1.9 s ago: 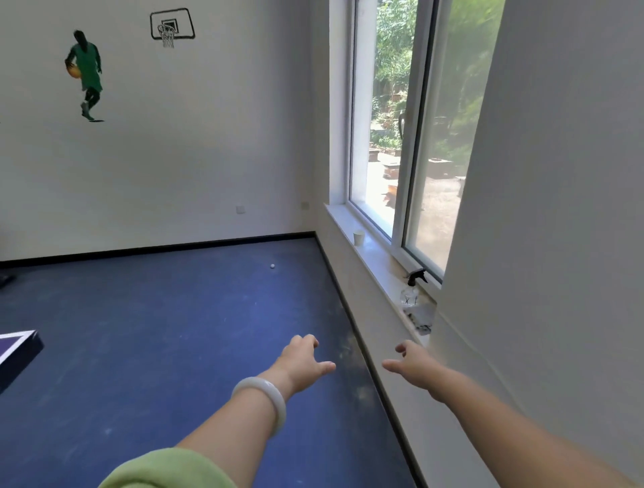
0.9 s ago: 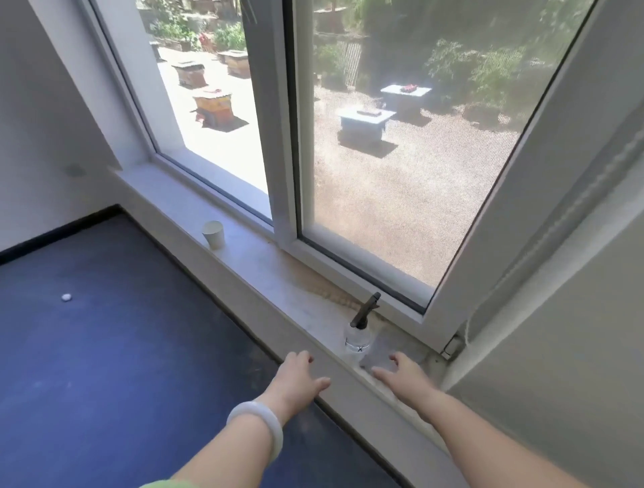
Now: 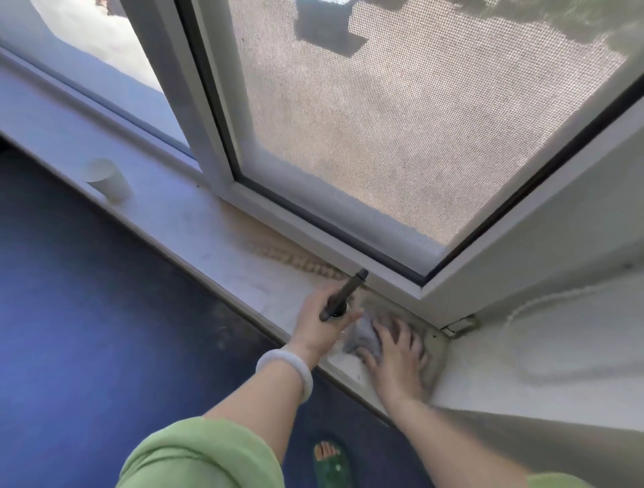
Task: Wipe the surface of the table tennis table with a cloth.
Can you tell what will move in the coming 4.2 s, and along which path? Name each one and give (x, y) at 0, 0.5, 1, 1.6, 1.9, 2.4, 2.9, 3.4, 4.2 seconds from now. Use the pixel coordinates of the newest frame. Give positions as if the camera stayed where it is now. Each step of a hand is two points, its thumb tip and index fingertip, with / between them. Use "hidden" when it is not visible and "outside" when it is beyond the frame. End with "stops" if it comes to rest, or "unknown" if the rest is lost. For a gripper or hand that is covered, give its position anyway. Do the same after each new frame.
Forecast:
clear spray bottle with black trigger: (335, 312) (268, 358) outside hidden hidden hidden hidden hidden hidden
grey cleaning cloth: (380, 339) (342, 329) (173, 449) hidden hidden hidden hidden hidden hidden
left hand: (365, 310)/(356, 300) (286, 345)/(283, 337) outside unknown
right hand: (361, 345)/(374, 321) (338, 338)/(341, 333) (169, 452)/(186, 442) unknown

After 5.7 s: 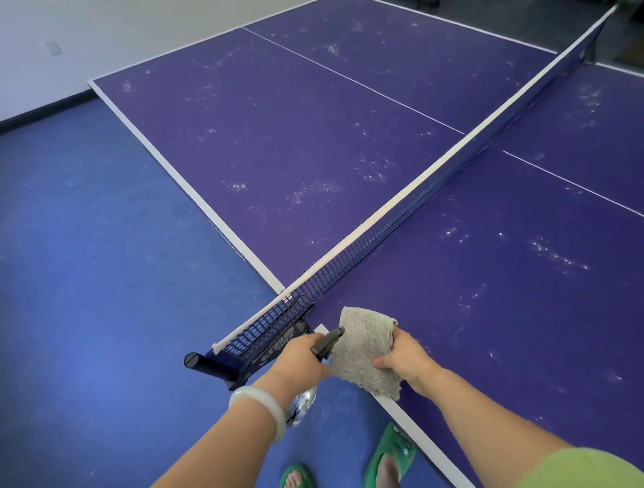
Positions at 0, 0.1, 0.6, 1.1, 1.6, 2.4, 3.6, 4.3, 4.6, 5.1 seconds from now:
clear spray bottle with black trigger: (308, 382) (314, 373) (302, 400) (312, 390) (301, 393) (282, 394) (301, 353) (343, 285) (342, 287) (338, 291)
grey cleaning cloth: (365, 351) (366, 352) (366, 354) (370, 355) (368, 354) (377, 283) (395, 264) (416, 281) (408, 300) (421, 335)
left hand: (326, 367)/(327, 356) (330, 358)/(335, 350) (329, 388)/(334, 369) (339, 377)/(345, 357) (329, 382)/(330, 363) (310, 372)/(306, 356) (327, 336)/(320, 310) (360, 273)/(356, 250) (361, 277)/(359, 257) (357, 311)/(331, 269)
right hand: (370, 365)/(370, 334) (370, 365)/(370, 334) (371, 367)/(371, 335) (375, 370)/(372, 337) (373, 368)/(371, 338) (381, 283)/(371, 272) (379, 263)/(384, 241) (398, 281)/(407, 256) (388, 294)/(393, 276) (395, 322)/(402, 311)

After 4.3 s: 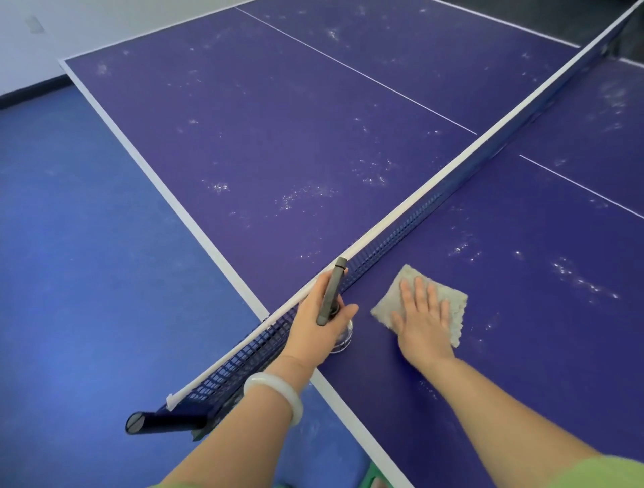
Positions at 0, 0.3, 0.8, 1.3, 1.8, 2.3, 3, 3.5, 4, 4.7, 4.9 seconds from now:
clear spray bottle with black trigger: (334, 319) (333, 320) (329, 322) (320, 324) stops
grey cleaning cloth: (420, 307) (410, 332) (425, 377) (470, 438) outside (614, 467) (577, 386) (520, 313) (580, 370) (596, 464) (481, 455)
left hand: (355, 304)/(351, 276) (356, 309)/(354, 284) (350, 351)/(320, 295) (345, 400)/(355, 383) (405, 377)/(387, 342) stops
right hand: (399, 307)/(410, 276) (387, 324)/(393, 301) (395, 362)/(402, 343) (438, 413)/(451, 387) outside (584, 439)/(607, 415) (548, 363)/(570, 345) (494, 300)/(511, 281) (552, 354)/(575, 334) (572, 430)/(618, 430) (448, 439)/(472, 406)

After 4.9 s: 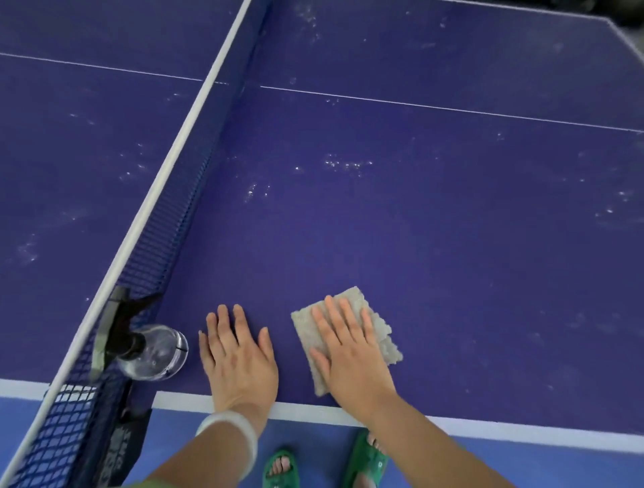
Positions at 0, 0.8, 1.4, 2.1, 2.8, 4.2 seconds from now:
grey cleaning cloth: (344, 337) (483, 377) (527, 391) outside (565, 346) (489, 329)
left hand: (261, 333)/(232, 314) (260, 333)/(233, 313) (423, 320)/(399, 288) (421, 323)/(395, 296) stops
right hand: (317, 346)/(322, 308) (457, 364)/(466, 336) (503, 389)/(501, 356) (629, 381)/outside (545, 328)/(563, 312) (461, 323)/(471, 296)

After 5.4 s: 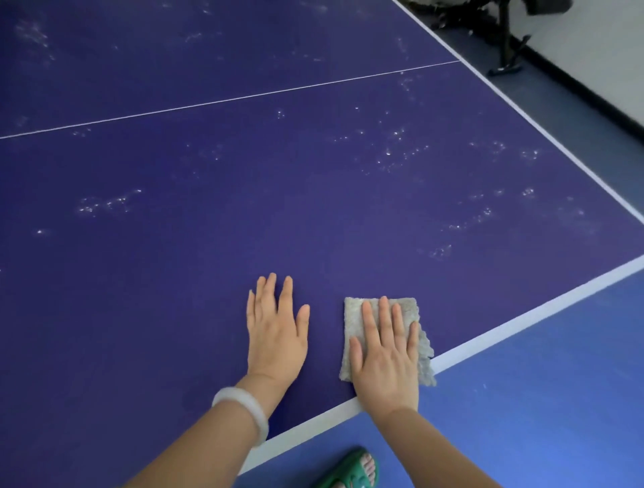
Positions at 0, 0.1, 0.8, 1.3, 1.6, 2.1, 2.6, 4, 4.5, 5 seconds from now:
grey cleaning cloth: (386, 340) (385, 340) (378, 288) (390, 274) (489, 253) (421, 266) (407, 266) (522, 272) (571, 261) (547, 232)
left hand: (303, 301)/(285, 275) (325, 284)/(302, 259) (325, 283)/(301, 267) (324, 284)/(300, 269) (325, 282)/(300, 267) (265, 289)/(242, 268) (261, 295)/(238, 276) (406, 258)/(372, 242) stops
right hand: (357, 339)/(370, 307) (357, 341)/(365, 308) (357, 298)/(353, 268) (369, 278)/(369, 251) (469, 242)/(482, 227) (399, 260)/(414, 239) (386, 261)/(396, 240) (499, 265)/(510, 243) (548, 248)/(558, 234) (528, 224)/(535, 206)

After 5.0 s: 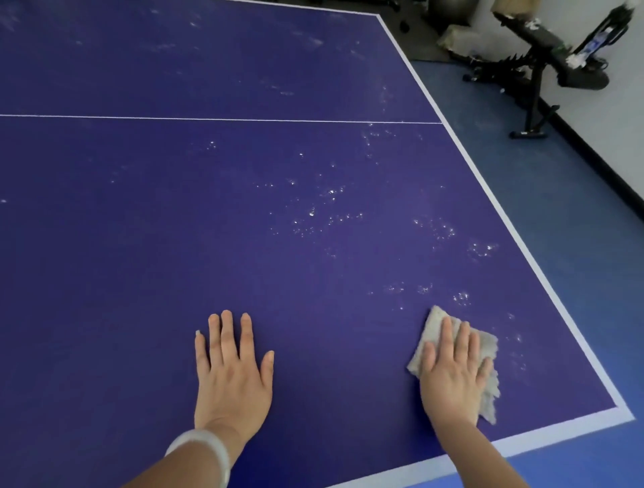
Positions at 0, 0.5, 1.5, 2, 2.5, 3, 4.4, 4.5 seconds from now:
grey cleaning cloth: (456, 361) (392, 297) (402, 288) (447, 319) (474, 365) (457, 324) (466, 252) (498, 254)
left hand: (266, 353)/(238, 324) (265, 354)/(239, 325) (266, 353)/(240, 325) (264, 354)/(238, 327) (393, 304)/(362, 280) (392, 308)/(359, 285) stops
right hand: (435, 344)/(455, 321) (374, 297)/(381, 267) (383, 278)/(404, 261) (425, 309)/(442, 285) (452, 370)/(446, 336) (432, 327)/(431, 296) (450, 257)/(444, 233) (482, 257)/(480, 231)

